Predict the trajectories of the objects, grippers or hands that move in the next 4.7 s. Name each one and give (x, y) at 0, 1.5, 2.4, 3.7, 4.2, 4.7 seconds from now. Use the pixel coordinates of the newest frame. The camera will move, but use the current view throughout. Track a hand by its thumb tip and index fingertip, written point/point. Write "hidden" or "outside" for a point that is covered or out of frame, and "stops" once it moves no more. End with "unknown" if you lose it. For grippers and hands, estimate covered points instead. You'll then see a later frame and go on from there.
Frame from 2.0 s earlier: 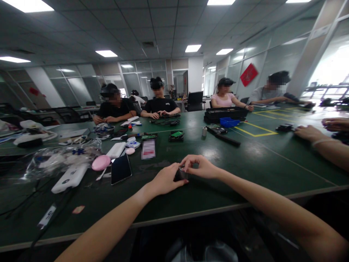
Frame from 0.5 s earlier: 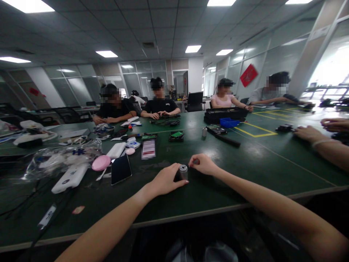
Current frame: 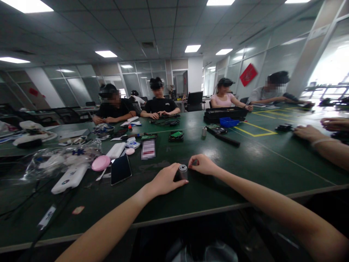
left hand: (188, 182)/(185, 171) (188, 182)/(184, 172) (154, 141)/(159, 137) (147, 143)/(152, 137) (150, 145)/(148, 137) unknown
right hand: (192, 167)/(189, 168) (185, 166)/(186, 168) (184, 169)/(183, 167) stops

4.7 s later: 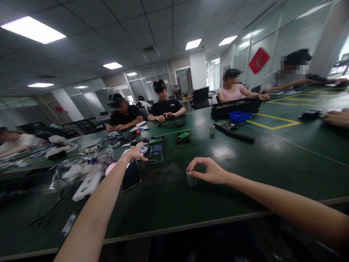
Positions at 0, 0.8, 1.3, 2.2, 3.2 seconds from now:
right hand: (191, 175)/(190, 172) (191, 174)/(190, 173) (190, 174)/(190, 171) (201, 171)/(203, 167) (190, 173)/(196, 174)

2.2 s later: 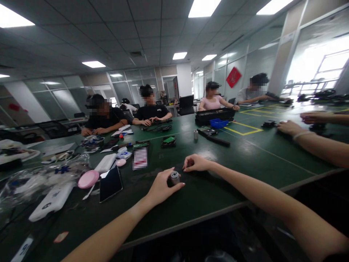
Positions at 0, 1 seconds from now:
right hand: (185, 173)/(187, 169) (174, 176)/(179, 176)

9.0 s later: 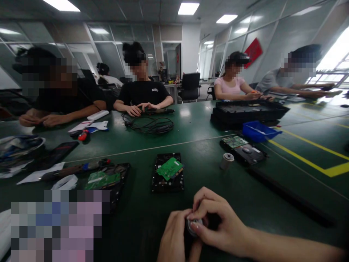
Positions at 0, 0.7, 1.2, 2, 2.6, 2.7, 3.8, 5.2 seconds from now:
small silver cylindrical motor: (194, 226) (194, 222) (197, 224) (204, 226) (200, 208) (197, 205) (200, 207) (203, 201)
left hand: (194, 237)/(196, 215) (190, 235)/(186, 202) (198, 224)/(201, 220) (185, 206)/(188, 202) (183, 200)/(185, 201) (184, 197)/(186, 197) (201, 204)/(202, 203) (189, 198)/(192, 198)
right hand: (193, 229)/(193, 225) (197, 233)/(189, 207) (195, 238)/(195, 226) (199, 240)/(202, 223) (193, 220)/(200, 209) (192, 220)/(199, 208) (195, 220)/(199, 209) (197, 211)/(203, 203)

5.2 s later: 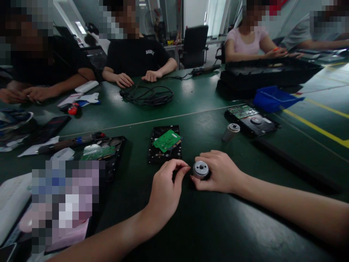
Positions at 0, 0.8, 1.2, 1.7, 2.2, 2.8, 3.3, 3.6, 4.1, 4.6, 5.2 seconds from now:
left hand: (186, 167)/(189, 168) (178, 164)/(180, 164) (175, 164)/(178, 157) (182, 162)/(177, 168) (196, 172)/(196, 172) (199, 171)/(200, 163) (199, 170)/(200, 168) (191, 160)/(192, 157) (187, 163)/(188, 161) (189, 160)/(190, 155) (201, 171)/(202, 169)

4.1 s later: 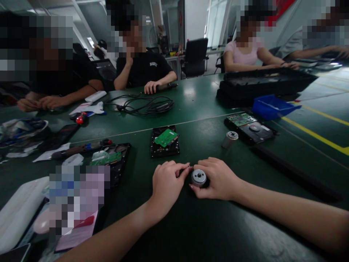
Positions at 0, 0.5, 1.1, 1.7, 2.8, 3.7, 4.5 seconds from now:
left hand: (188, 169)/(189, 168) (190, 166)/(191, 162) (201, 178)/(202, 175) (201, 178)/(202, 175) (192, 168)/(193, 164) (198, 178)/(202, 175) (186, 165)/(187, 163)

